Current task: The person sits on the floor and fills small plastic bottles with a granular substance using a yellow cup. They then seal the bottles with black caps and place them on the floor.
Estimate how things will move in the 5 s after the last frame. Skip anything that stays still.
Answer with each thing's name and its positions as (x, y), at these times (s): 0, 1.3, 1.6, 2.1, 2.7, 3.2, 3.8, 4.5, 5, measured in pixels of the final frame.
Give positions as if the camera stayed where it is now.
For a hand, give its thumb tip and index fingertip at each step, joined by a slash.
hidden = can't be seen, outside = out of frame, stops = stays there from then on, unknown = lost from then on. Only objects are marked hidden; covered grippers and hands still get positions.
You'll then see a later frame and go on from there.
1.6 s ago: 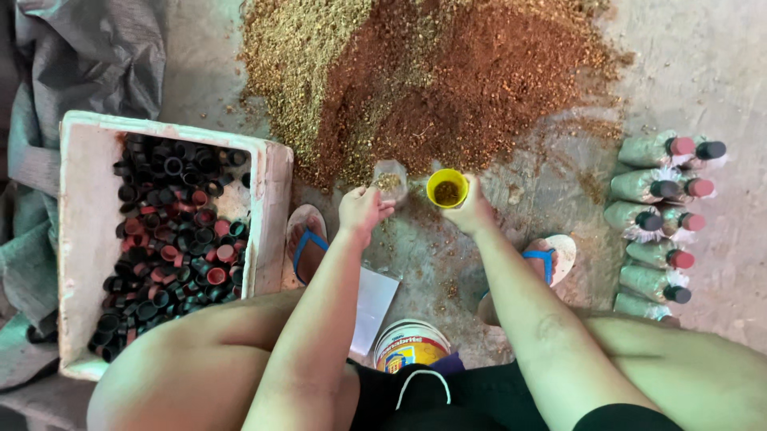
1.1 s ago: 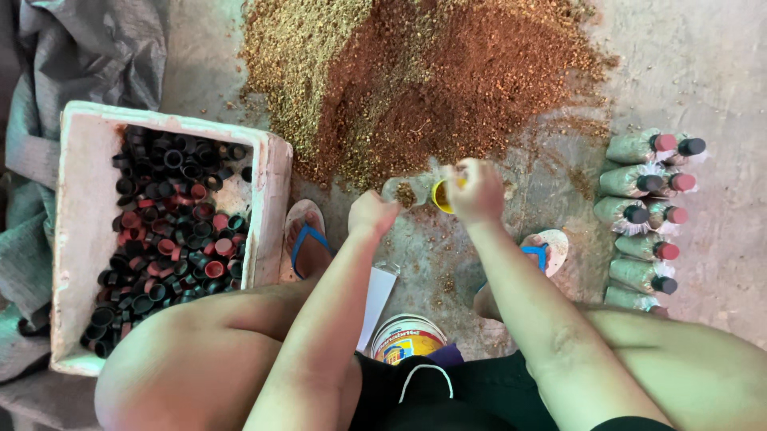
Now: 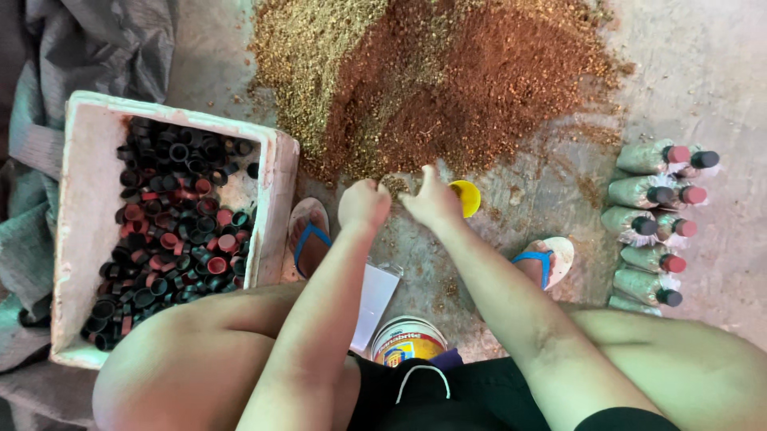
yellow plastic cup: (465, 198) (434, 173) (423, 170) (418, 123) (435, 156) (427, 164) (446, 153) (468, 178) (468, 178)
small clear plastic bag: (397, 187) (394, 173) (398, 175) (393, 172) (411, 166) (408, 169) (406, 172) (400, 178) (396, 181)
left hand: (380, 187)/(377, 195) (378, 170)/(376, 183) (384, 173)/(382, 181) (377, 169)/(377, 185) (407, 168)/(405, 179) (404, 172)/(401, 180) (393, 178)/(392, 186) (392, 190)/(388, 195) (383, 187)/(374, 197)
right hand: (400, 198)/(421, 172) (428, 196)/(454, 169) (408, 187)/(434, 178) (402, 149)/(431, 119) (457, 159)/(435, 145) (446, 155)/(426, 150) (449, 173)/(452, 136) (439, 169)/(468, 157) (410, 182)/(421, 188)

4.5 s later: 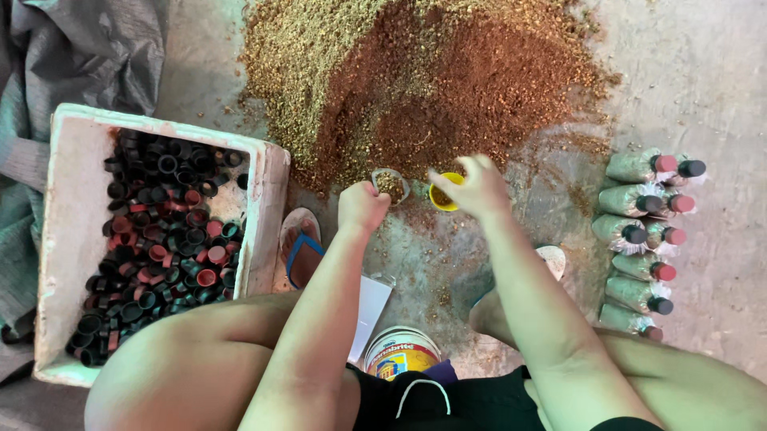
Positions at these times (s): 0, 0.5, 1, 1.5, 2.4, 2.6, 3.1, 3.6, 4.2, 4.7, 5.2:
small clear plastic bag: (389, 186) (385, 189) (378, 202) (378, 205) (397, 183) (391, 186) (386, 192) (388, 188) (390, 184) (384, 182) (393, 180)
left hand: (382, 198)/(378, 203) (372, 195)/(363, 205) (363, 206)/(364, 211) (380, 201)/(377, 207) (335, 172)/(335, 170) (333, 174)/(334, 171) (339, 186)/(341, 185) (362, 199)/(361, 198) (348, 201)/(346, 198) (345, 196)/(343, 197) (348, 196)/(341, 191)
right hand: (428, 178)/(457, 165) (399, 190)/(411, 196) (384, 246)/(397, 190) (369, 220)/(366, 184) (391, 168)/(395, 182) (380, 177)/(390, 184) (368, 188)/(378, 188) (379, 176)/(390, 185) (379, 176)/(388, 182) (381, 182)/(387, 188) (382, 173)/(389, 181)

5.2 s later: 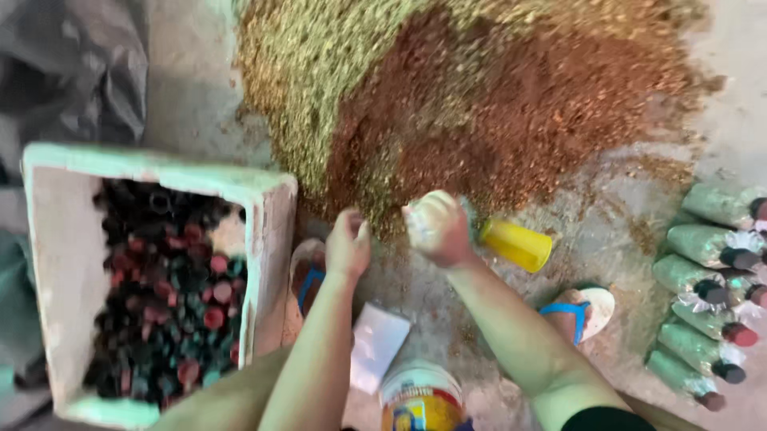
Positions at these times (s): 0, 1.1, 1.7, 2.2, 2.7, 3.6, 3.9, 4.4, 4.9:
small clear plastic bag: (418, 220) (423, 238) (411, 232) (401, 232) (419, 235) (418, 226) (420, 242) stops
left hand: (366, 223)/(359, 214) (436, 257)/(417, 219) (369, 229)/(360, 205) (403, 253)/(392, 215) (439, 252)/(418, 218) (359, 222)/(339, 196) (362, 237)/(347, 213) (453, 261)/(443, 218) (450, 259)/(426, 211)
right hand: (405, 212)/(413, 222) (417, 203)/(421, 233) (393, 221)/(417, 238) (394, 222)/(416, 224) (410, 204)/(403, 201) (404, 212)/(399, 208) (411, 227)/(404, 224) (405, 226)/(423, 170) (418, 195)/(405, 227)

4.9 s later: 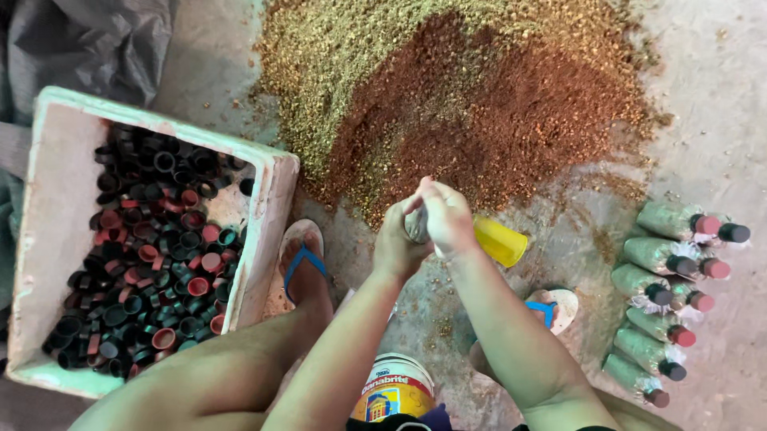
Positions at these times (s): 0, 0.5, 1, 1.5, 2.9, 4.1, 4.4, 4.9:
small clear plastic bag: (416, 223) (427, 208) (414, 222) (409, 214) (401, 245) (44, 269) (139, 228) (197, 221)
left hand: (436, 249)/(418, 202) (441, 238)/(417, 197) (441, 244)/(415, 213) (353, 221)/(339, 195) (420, 246)/(411, 230) (53, 279)/(56, 269) (122, 224)/(134, 212) (184, 221)/(199, 208)
right hand: (417, 178)/(402, 206) (433, 238)/(434, 159) (401, 196)/(395, 201) (394, 198)/(414, 216) (416, 250)/(410, 221) (49, 273)/(44, 274) (227, 198)/(225, 193) (249, 198)/(254, 198)

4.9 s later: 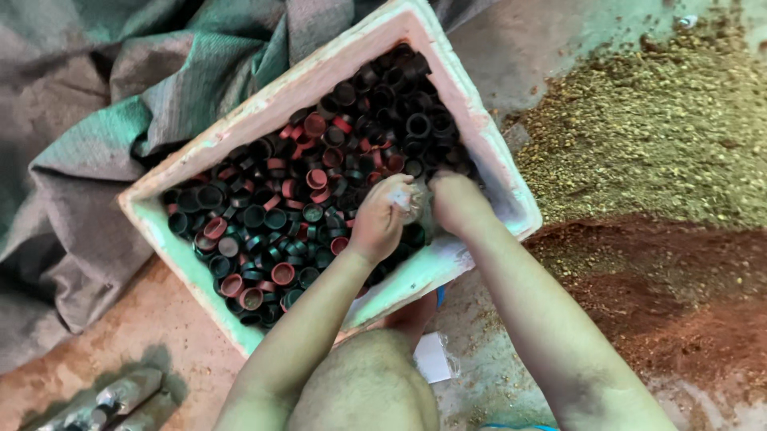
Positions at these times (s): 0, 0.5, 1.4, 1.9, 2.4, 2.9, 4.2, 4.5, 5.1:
small clear plastic bag: (409, 201) (422, 204) (434, 212) (431, 211) stops
black plastic neck ring: hidden (438, 208) (439, 201) (431, 196) (429, 208) stops
left hand: (405, 196)/(413, 188) (425, 194)/(430, 187) (434, 199)/(443, 187) (426, 206)/(436, 179) (432, 212)/(435, 184) stops
right hand: (433, 196)/(433, 197) (444, 212)/(435, 191) (453, 190)/(439, 186) (427, 207)/(433, 178) (431, 208)/(433, 205) (431, 223)/(429, 212) (429, 209)/(446, 204) (430, 217)/(440, 226) (425, 218)/(437, 206)

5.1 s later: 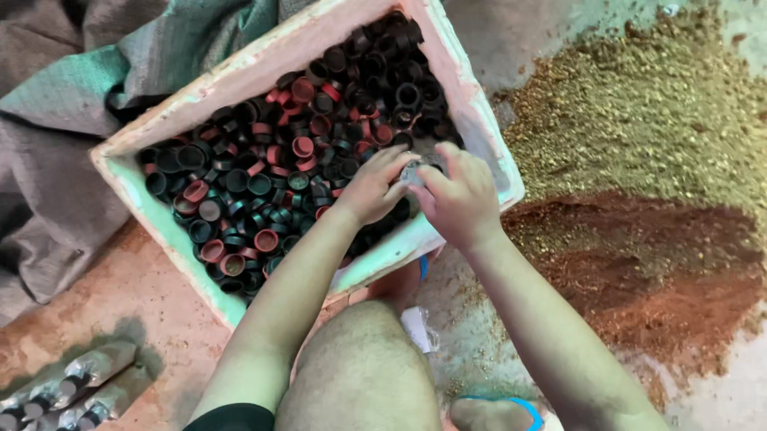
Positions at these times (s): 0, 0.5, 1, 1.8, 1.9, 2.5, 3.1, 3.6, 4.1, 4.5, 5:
small clear plastic bag: (412, 177) (413, 175) (408, 182) (404, 184) (406, 176) (404, 175) (405, 178) (401, 187) (401, 189) (403, 187) (397, 190)
black plastic neck ring: (411, 175) (412, 173) (408, 182) (402, 184) (405, 179) (403, 179) (404, 179) (402, 190) stops
black bottle cap: hidden hidden hidden hidden hidden (399, 144) (399, 144) (396, 145) (386, 145) (421, 176) (409, 182)
left hand: (412, 183)/(419, 155) (408, 182)/(417, 155) (412, 188)/(418, 163) (412, 189)/(416, 162) (413, 191)/(414, 162) (416, 192)/(411, 155) (413, 194)/(406, 163) (410, 203)/(403, 174) stops
right hand: (410, 182)/(422, 171) (418, 179)/(425, 181) (410, 186)/(419, 201) (405, 183)/(414, 185) (410, 174)/(414, 183) (407, 163)/(409, 165) (429, 148)/(425, 131) (403, 144)/(397, 141) (384, 148)/(383, 150) (424, 176)/(422, 173) (408, 178)/(404, 171)

